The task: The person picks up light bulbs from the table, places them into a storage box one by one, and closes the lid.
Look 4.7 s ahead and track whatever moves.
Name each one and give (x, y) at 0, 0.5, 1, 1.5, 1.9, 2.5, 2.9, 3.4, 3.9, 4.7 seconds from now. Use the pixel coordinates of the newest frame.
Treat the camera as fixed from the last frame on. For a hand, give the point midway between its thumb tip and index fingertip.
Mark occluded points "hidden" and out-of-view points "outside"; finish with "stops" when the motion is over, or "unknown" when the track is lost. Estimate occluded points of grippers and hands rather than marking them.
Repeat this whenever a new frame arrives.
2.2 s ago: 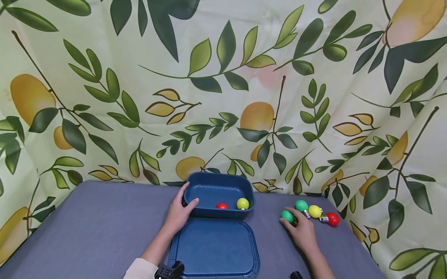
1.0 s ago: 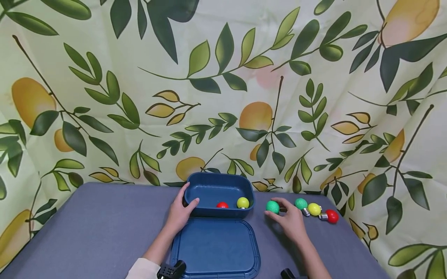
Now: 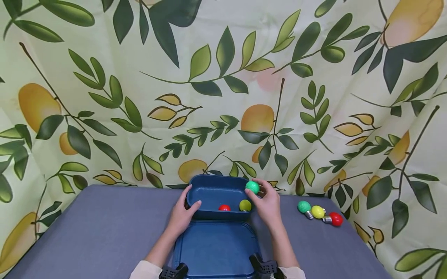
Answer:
green light bulb: (252, 188) (247, 191) (240, 198) (238, 200) (238, 200) (237, 200) (235, 200) (235, 200) (236, 204) (236, 204)
right hand: (251, 187) (246, 191) (239, 197) (237, 200) (237, 200) (237, 201) (237, 201) (237, 199) (246, 192) (275, 198)

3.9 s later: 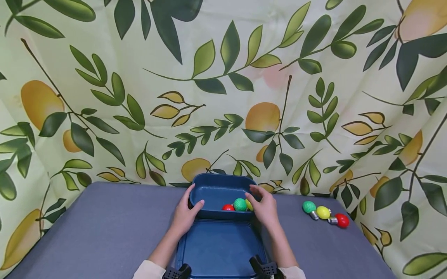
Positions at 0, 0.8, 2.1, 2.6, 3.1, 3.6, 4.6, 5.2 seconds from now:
green light bulb: (309, 208) (309, 208) (309, 208) (308, 207) (307, 208) (299, 209) (300, 209) (295, 203)
right hand: (250, 191) (280, 198) (305, 205) (305, 206) (306, 209) (304, 211) (304, 209) (300, 201)

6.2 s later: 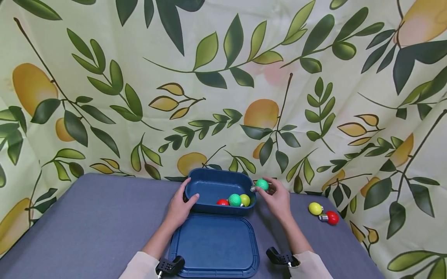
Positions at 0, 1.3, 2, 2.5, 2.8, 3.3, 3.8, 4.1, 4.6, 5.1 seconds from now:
green light bulb: (261, 185) (245, 187) (244, 188) (238, 186) stops
right hand: (263, 184) (245, 187) (243, 188) (247, 188) (258, 191) (289, 206) (308, 214) (322, 215) (331, 214) (327, 217)

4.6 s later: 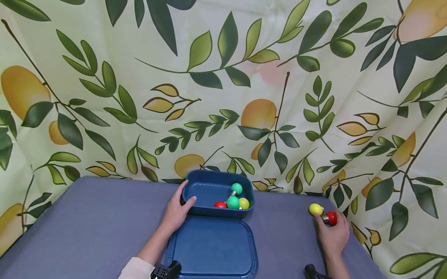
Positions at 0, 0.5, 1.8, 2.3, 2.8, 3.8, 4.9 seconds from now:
red light bulb: (330, 219) (328, 219) (298, 217) (287, 205) (266, 188) (253, 188) (247, 188)
right hand: (332, 216) (328, 219) (296, 217) (286, 205) (265, 189) (251, 189) (248, 190)

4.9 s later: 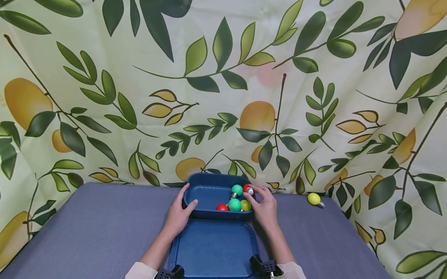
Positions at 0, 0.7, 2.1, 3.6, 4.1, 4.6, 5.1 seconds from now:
red light bulb: (248, 190) (245, 192) (240, 196) stops
right hand: (249, 191) (247, 193) (244, 198) (259, 187) (277, 186) (303, 196) (314, 197)

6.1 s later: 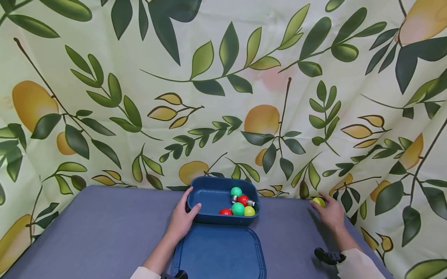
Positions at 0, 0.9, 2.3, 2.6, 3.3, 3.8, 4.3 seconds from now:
yellow light bulb: (318, 202) (314, 207) (290, 198) (276, 192) (255, 179) (246, 184) (237, 191)
right hand: (319, 199) (320, 207) (295, 195) (279, 190) (258, 174) (249, 182) (239, 190)

